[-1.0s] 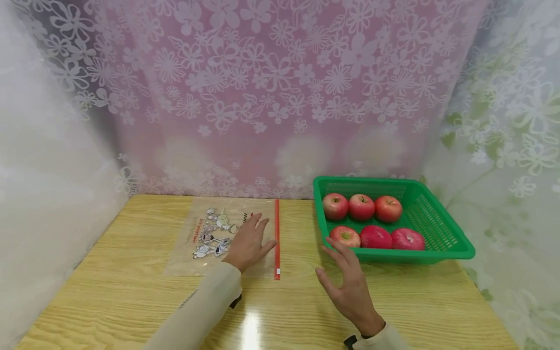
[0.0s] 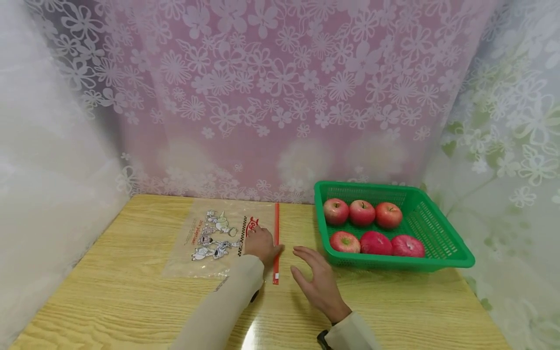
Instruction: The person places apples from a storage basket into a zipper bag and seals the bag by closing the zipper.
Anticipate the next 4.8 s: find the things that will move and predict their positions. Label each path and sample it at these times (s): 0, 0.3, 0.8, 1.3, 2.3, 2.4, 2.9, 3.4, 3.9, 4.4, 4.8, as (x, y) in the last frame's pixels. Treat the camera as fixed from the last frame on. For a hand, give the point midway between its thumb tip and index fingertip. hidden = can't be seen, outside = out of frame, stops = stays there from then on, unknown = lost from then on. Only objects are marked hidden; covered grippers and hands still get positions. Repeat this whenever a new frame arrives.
clear printed zipper bag with red zip: (224, 240) (224, 240) (223, 240) (223, 241) (225, 245) (225, 245) (225, 246) (229, 250) (230, 251) stops
left hand: (279, 238) (279, 239) (277, 237) (271, 234) (269, 235) (270, 237) (270, 237) (264, 229) (254, 218) (244, 211) (245, 210)
right hand: (297, 258) (296, 258) (293, 253) (290, 245) (279, 239) (278, 240) (280, 236) (285, 239) stops

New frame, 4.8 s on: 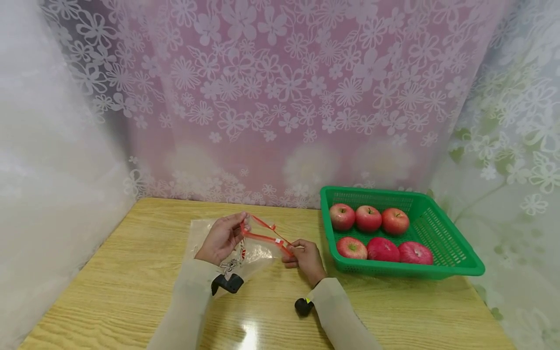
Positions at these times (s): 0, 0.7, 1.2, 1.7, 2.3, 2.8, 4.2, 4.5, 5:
left hand: (253, 214) (264, 222) (265, 225) stops
right hand: (293, 246) (293, 243) (290, 240) (292, 237) (297, 232) (319, 229) (412, 228) (421, 226) (429, 231)

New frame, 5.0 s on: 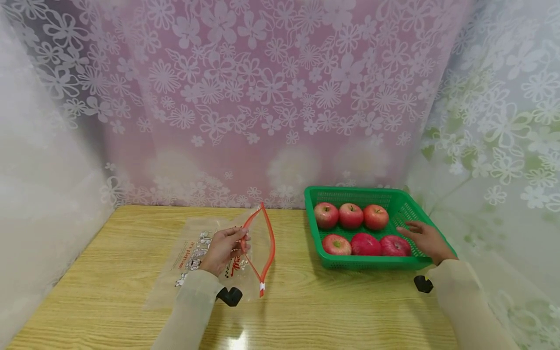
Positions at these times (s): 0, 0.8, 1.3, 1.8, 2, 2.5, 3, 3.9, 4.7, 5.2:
pinkish-red streaked apple: (395, 248) (395, 248) (394, 247) (393, 247) (394, 246) (394, 245) (396, 242) (396, 231) (368, 227) (342, 231)
right hand: (406, 225) (400, 237) (399, 239) (398, 242) (398, 241) (400, 238) (402, 231) (404, 220) (375, 213) (349, 214)

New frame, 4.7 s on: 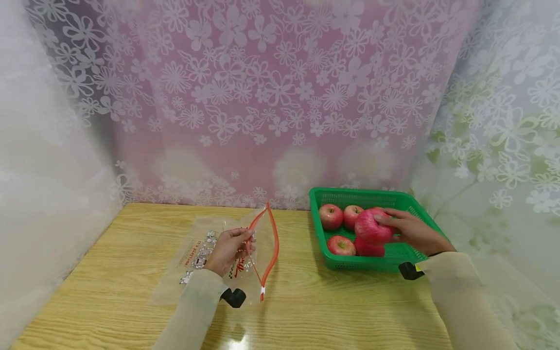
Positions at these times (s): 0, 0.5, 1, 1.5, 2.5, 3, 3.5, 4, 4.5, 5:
pinkish-red streaked apple: (374, 227) (348, 231) (324, 234) (303, 236) (276, 245) (278, 247) (277, 249) (273, 248) (253, 257) (253, 257)
right hand: (380, 214) (355, 215) (329, 217) (307, 222) (279, 232) (280, 237) (277, 239) (276, 237) (290, 227) (309, 220)

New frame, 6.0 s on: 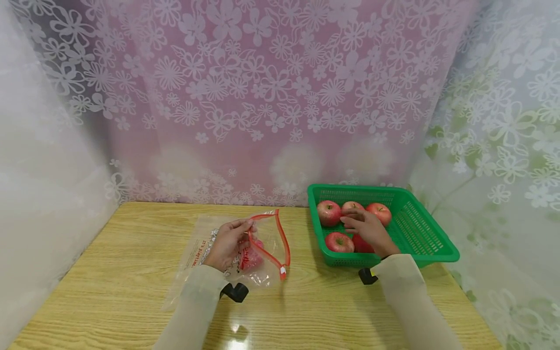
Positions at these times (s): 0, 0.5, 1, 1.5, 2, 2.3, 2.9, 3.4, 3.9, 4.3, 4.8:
right hand: (348, 214) (366, 215) (371, 218) (373, 223) (373, 227) (371, 230) (371, 233) (370, 235) (372, 233) stops

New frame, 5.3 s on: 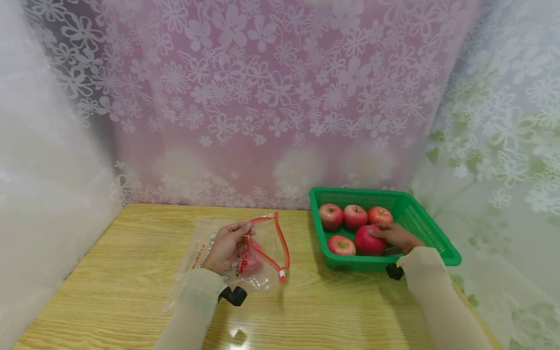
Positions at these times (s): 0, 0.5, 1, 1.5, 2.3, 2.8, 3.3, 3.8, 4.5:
deep red apple: (370, 240) (372, 235) (369, 229) (357, 223) (333, 223) (315, 228) (301, 234) (291, 241) (283, 245)
right hand: (374, 229) (378, 222) (374, 215) (363, 211) (337, 210) (320, 215) (305, 220) (293, 228) (286, 232)

